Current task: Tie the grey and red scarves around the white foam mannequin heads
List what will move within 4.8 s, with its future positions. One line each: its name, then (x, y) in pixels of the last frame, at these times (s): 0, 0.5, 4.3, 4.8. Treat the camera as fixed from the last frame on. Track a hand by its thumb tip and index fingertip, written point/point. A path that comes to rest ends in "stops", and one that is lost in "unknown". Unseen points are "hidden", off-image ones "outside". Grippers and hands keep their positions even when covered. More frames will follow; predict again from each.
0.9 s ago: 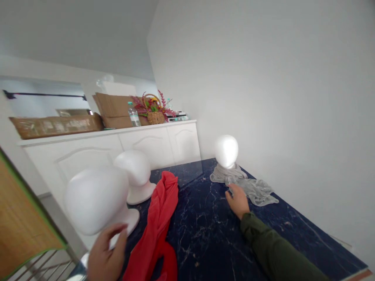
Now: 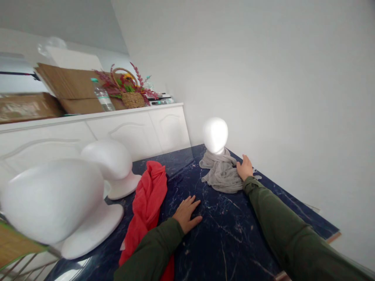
grey scarf: (224, 172) (223, 175) (247, 228) (272, 241)
left hand: (201, 219)/(200, 203) (201, 220)/(199, 203) (244, 226)/(245, 226) outside
right hand: (240, 163)/(242, 156) (212, 171)/(215, 173) (233, 168)/(232, 166) (285, 198)/(273, 195)

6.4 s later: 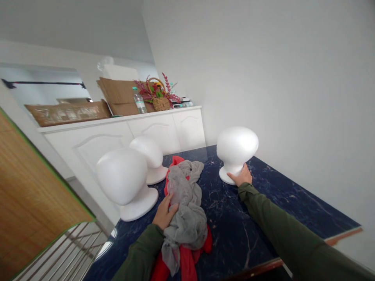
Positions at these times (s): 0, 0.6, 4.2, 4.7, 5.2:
white foam mannequin head: (236, 152) (216, 166) (85, 240) (81, 239) (168, 168)
left hand: (176, 205)/(174, 195) (196, 205)/(185, 188) unknown
right hand: (229, 173)/(244, 164) (219, 199)/(211, 184) (214, 190)/(218, 196) (213, 191)/(217, 197) (219, 178)/(208, 189)

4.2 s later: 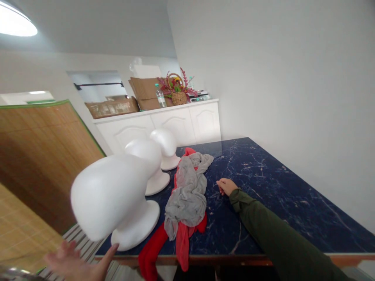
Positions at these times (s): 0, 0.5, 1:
white foam mannequin head: (114, 200) (112, 198) (173, 156)
right hand: (217, 182)/(220, 187) (216, 183)/(218, 188) (221, 171)/(210, 179)

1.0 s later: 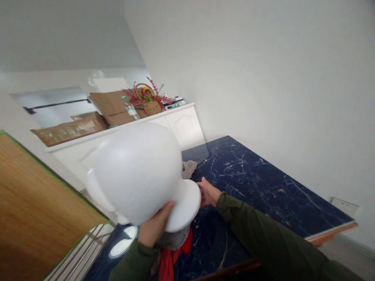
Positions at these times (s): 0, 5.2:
white foam mannequin head: (142, 176) (202, 163)
grey scarf: (179, 234) (229, 170)
left hand: (179, 204)/(176, 198) (181, 186)/(185, 192)
right hand: (200, 179)/(191, 190) (235, 178)/(236, 171)

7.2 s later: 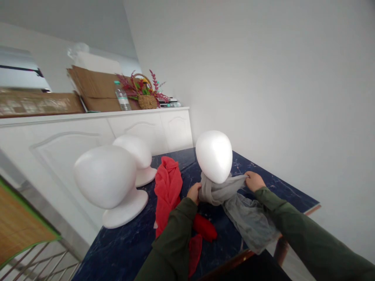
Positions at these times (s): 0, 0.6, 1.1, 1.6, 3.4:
grey scarf: (226, 194) (221, 196) (226, 194) (229, 186) (226, 164)
left hand: (205, 183)/(209, 184) (212, 188)/(210, 192) (202, 187)/(201, 181) (204, 181)/(205, 180) (203, 182)/(206, 183)
right hand: (248, 177)/(244, 179) (223, 190)/(223, 187) (229, 184)/(228, 181) (237, 172)/(233, 170) (230, 151)/(232, 151)

